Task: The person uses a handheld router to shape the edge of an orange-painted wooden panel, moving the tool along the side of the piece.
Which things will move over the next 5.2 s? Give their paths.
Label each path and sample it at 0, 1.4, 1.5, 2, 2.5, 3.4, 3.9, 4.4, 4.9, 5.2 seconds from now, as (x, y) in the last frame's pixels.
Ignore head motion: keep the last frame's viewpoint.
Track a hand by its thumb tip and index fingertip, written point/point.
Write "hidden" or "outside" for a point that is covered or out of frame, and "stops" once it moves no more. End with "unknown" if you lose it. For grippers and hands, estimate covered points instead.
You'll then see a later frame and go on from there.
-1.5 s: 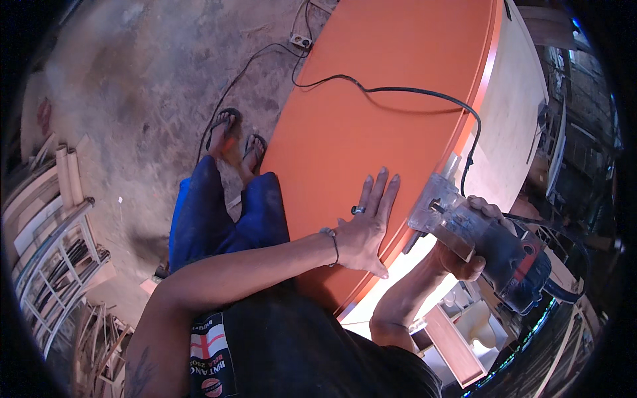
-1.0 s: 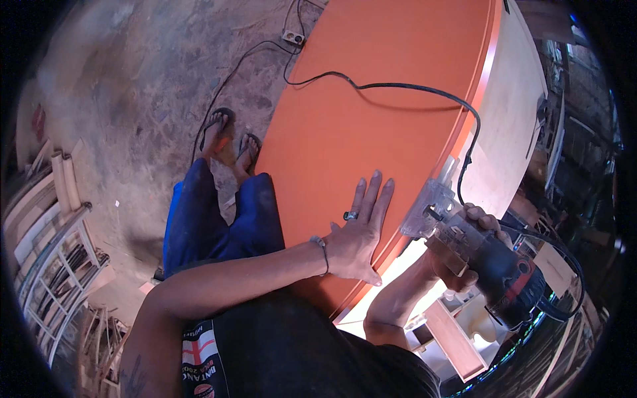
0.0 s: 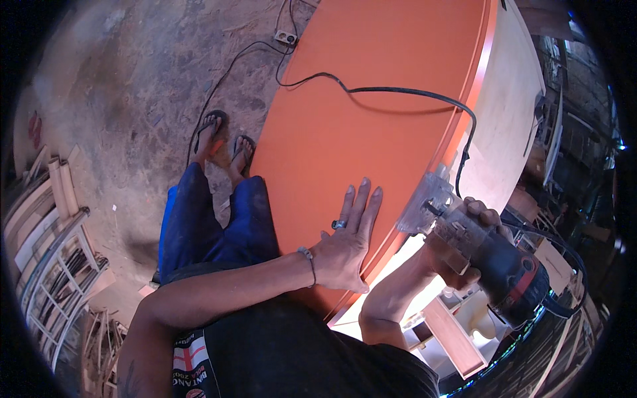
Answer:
handheld trim router: (476, 251) (491, 225) (492, 222) (497, 216) (506, 210) (497, 274) (483, 267) (477, 263) (473, 255) (472, 258)
left hand: (367, 284)/(372, 192) (367, 284)/(373, 192) (367, 284)/(373, 193) (366, 284)/(373, 192) (363, 282)/(370, 191) (392, 226)/(387, 142) (365, 279)/(359, 189) (367, 281)/(364, 194) (373, 278)/(372, 192) unknown
right hand: (471, 277)/(501, 224) (491, 248)/(519, 192) (495, 246)/(521, 192) (497, 241)/(527, 194) (501, 223)/(523, 179) (487, 296)/(514, 254) (468, 287)/(499, 240) (463, 285)/(498, 238) (468, 281)/(495, 228) (475, 283)/(485, 219)

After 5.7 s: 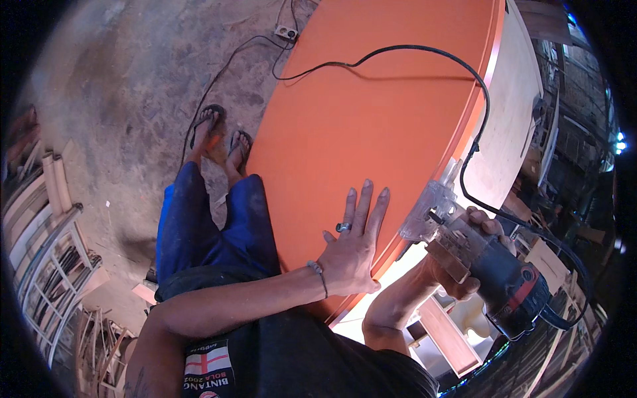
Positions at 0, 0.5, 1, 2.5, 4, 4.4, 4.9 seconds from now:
handheld trim router: (476, 257) (476, 254) (479, 252) (471, 260) (487, 238) stops
right hand: (473, 287)/(501, 230) (477, 295)/(510, 241) (478, 292)/(512, 237) (466, 306)/(504, 248) (480, 262)/(500, 207) (474, 262)/(501, 207) (483, 275)/(517, 225)

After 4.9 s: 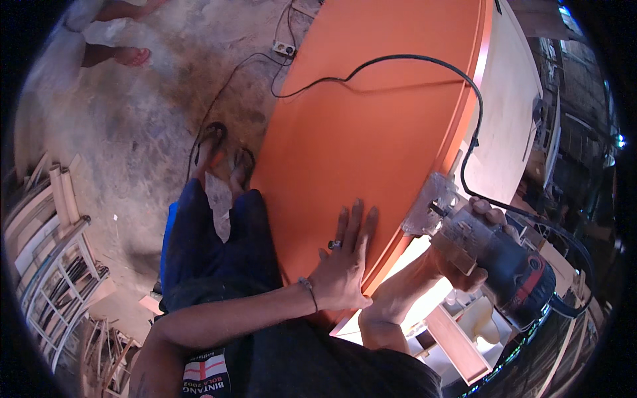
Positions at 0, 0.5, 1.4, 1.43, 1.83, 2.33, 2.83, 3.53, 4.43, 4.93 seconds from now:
handheld trim router: (480, 250) (489, 232) (509, 299) (505, 309) outside outside outside outside outside outside
black power cord: (436, 61) (436, 61) (436, 61) (436, 61) (444, 207) (230, 206) (228, 281) (263, 306) (337, 296) (342, 291)
left hand: (372, 290)/(369, 208) (371, 291)/(367, 208) (353, 199)/(343, 119) (371, 192)/(368, 107) (466, 273)/(468, 247) (200, 200)/(175, 188) (203, 316)/(186, 311) (248, 350)/(230, 347) (305, 344)/(299, 336) (306, 346)/(299, 337)
right hand: (478, 283)/(513, 229) (486, 261)/(512, 204) (511, 318)/(525, 261) (505, 328)/(520, 271) outside outside (195, 395)/(208, 392) outside outside outside/(317, 389)

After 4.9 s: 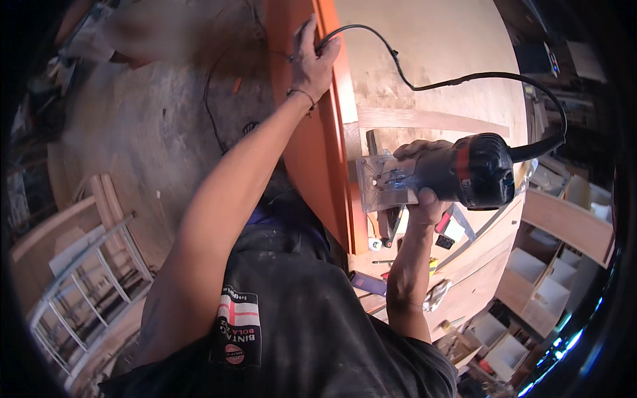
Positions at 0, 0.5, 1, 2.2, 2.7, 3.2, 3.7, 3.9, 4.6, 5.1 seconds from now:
handheld trim router: (441, 175) (424, 171) (427, 179) (424, 172) (410, 159) (413, 148) (406, 134) (405, 131) (408, 134) (406, 141)
right hand: (419, 197)/(432, 143) (420, 192)/(436, 131) (437, 220)/(445, 150) (423, 213)/(436, 142) (405, 208)/(433, 125) (409, 203)/(430, 115) (409, 187)/(420, 99) (409, 183)/(415, 97) (411, 180)/(423, 100) (407, 194)/(426, 107)

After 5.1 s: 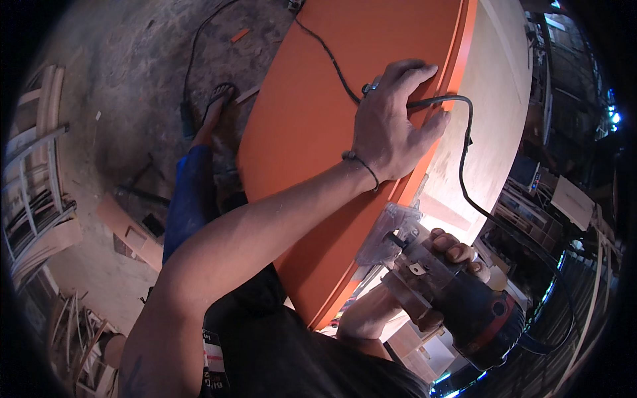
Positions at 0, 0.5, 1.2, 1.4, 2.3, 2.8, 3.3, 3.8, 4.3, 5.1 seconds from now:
handheld trim router: (443, 285) (433, 297) (425, 308) (423, 309) (415, 317) (411, 319) (410, 323) (409, 323) (409, 324) (424, 309)
right hand: (416, 334)/(481, 268) (408, 343)/(476, 277) (391, 350)/(464, 297) (391, 349)/(463, 299) (432, 333)/(450, 307) (400, 353)/(450, 310) (411, 354)/(446, 316) (387, 358)/(443, 315) (391, 356)/(446, 314) (393, 342)/(463, 296)

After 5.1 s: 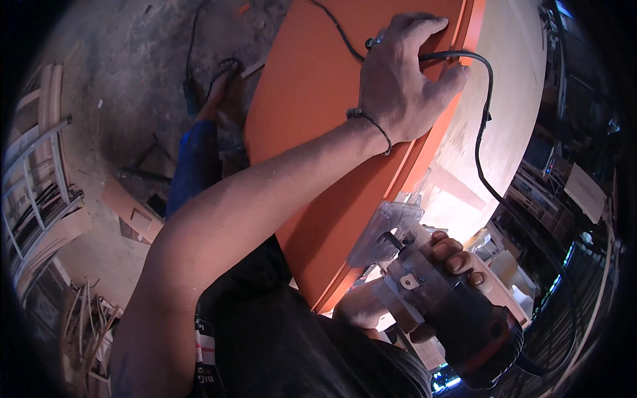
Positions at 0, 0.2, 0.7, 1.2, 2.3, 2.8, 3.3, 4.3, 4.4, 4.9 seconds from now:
handheld trim router: (439, 295) (444, 284) (468, 268) (451, 341) (395, 371) (400, 378) (453, 362) (497, 393) (531, 389) hidden
black power cord: (481, 58) (476, 57) (484, 67) (441, 108) (444, 173) stops
left hand: (461, 74)/(439, 27) (457, 74)/(436, 27) (453, 74)/(436, 29) (401, 58)/(400, 45) (353, 222)/(355, 216) (393, 242)/(396, 236) outside unknown
right hand: (403, 330)/(483, 282) (395, 331)/(484, 269) (438, 292)/(481, 224) (427, 365)/(452, 311) (376, 382)/(405, 345) (380, 386)/(412, 354) (427, 370)/(458, 347) (510, 365)/(520, 389) unknown

